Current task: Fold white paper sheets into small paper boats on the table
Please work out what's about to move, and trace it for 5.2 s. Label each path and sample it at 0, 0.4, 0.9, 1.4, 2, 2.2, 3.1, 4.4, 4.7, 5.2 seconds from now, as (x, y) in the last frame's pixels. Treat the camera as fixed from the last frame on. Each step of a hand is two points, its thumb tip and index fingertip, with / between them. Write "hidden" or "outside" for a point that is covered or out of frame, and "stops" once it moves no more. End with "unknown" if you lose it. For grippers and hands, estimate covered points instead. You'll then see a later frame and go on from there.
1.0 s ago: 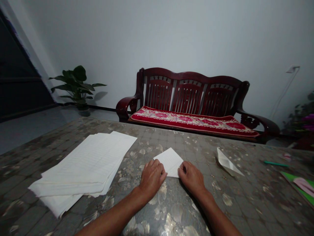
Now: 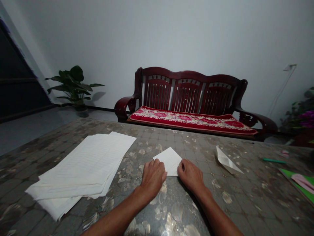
left hand: (163, 171)/(163, 172) (163, 171)/(168, 168) (164, 180)/(174, 175) (167, 188)/(177, 175) (169, 192)/(174, 176) (176, 196)/(175, 176) (160, 171)/(159, 174) (167, 166)/(162, 172) (168, 164)/(161, 171) (167, 166)/(160, 173)
right hand: (181, 166)/(181, 169) (181, 167)/(182, 167) (181, 168)/(182, 161) (167, 170)/(169, 155) (186, 169)/(184, 158) (189, 173)/(181, 165) (186, 175)/(177, 164) (182, 176)/(181, 179) stops

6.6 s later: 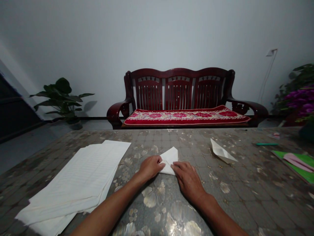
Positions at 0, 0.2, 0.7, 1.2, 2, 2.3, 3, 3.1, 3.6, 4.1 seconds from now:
left hand: (162, 165)/(161, 167) (162, 165)/(161, 166) (161, 160)/(161, 164) (161, 161)/(161, 163) (163, 161)/(166, 157) (168, 166)/(173, 164) (167, 163)/(170, 153) (165, 160)/(167, 152) (176, 170)/(176, 159) (180, 183)/(179, 165)
right hand: (178, 174)/(170, 167) (178, 174)/(170, 167) (177, 175)/(168, 167) (176, 175)/(168, 168) (175, 176)/(167, 168) (175, 175)/(168, 168) (172, 190)/(170, 170) (172, 190)/(170, 170) (170, 190)/(169, 170) (185, 186)/(180, 176)

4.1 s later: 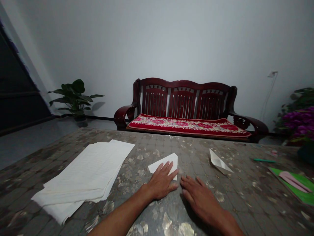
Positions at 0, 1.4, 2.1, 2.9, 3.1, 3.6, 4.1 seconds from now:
white paper sheet being folded: (166, 164) (164, 180) (171, 187) (169, 177) stops
left hand: (178, 186)/(178, 170) (161, 188)/(163, 172) (167, 195)/(171, 179) (166, 189)/(171, 184) (169, 196)/(173, 188) stops
right hand: (182, 190)/(178, 180) (166, 179)/(169, 166) (179, 168)/(174, 163) (178, 168)/(175, 163) (179, 169)/(174, 165) stops

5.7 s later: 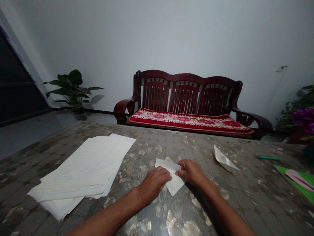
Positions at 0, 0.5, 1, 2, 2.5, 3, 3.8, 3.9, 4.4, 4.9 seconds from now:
left hand: (170, 181)/(171, 182) (166, 172)/(168, 164) (164, 169)/(164, 170) (162, 173)/(164, 172) (155, 175)/(159, 174) (172, 187)/(178, 174) (171, 190)/(178, 172) (170, 190)/(176, 172) (156, 166)/(162, 164) (175, 191)/(175, 173)
right hand: (179, 171)/(179, 171) (179, 172)/(178, 172) (179, 172)/(180, 174) (183, 177)/(180, 175) (187, 182)/(182, 175) (190, 185)/(183, 176) (171, 183)/(174, 168) (174, 185)/(175, 169) (192, 171)/(188, 166) (184, 175)/(180, 175)

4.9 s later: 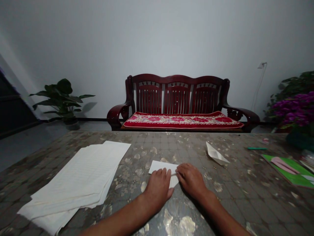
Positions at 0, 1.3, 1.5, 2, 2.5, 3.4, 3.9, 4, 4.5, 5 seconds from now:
white paper sheet being folded: (170, 171) (166, 162) (170, 159) (169, 168) stops
right hand: (179, 174)/(176, 174) (182, 172)/(179, 161) (186, 166)/(184, 153) (181, 172)/(179, 172) (183, 175)/(180, 175) (183, 169)/(186, 175) (184, 170)/(186, 174) stops

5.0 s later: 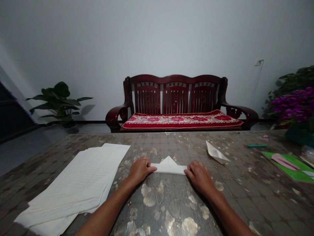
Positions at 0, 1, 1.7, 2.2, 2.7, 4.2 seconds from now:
left hand: (154, 168)/(149, 170) (153, 169)/(148, 171) (158, 173)/(166, 169) (164, 182)/(165, 172) (166, 185)/(168, 171) (164, 186)/(168, 170)
right hand: (186, 170)/(189, 174) (184, 167)/(186, 169) (185, 167)/(186, 169) (184, 167)/(186, 169) (185, 167)/(187, 169) (163, 182)/(165, 163)

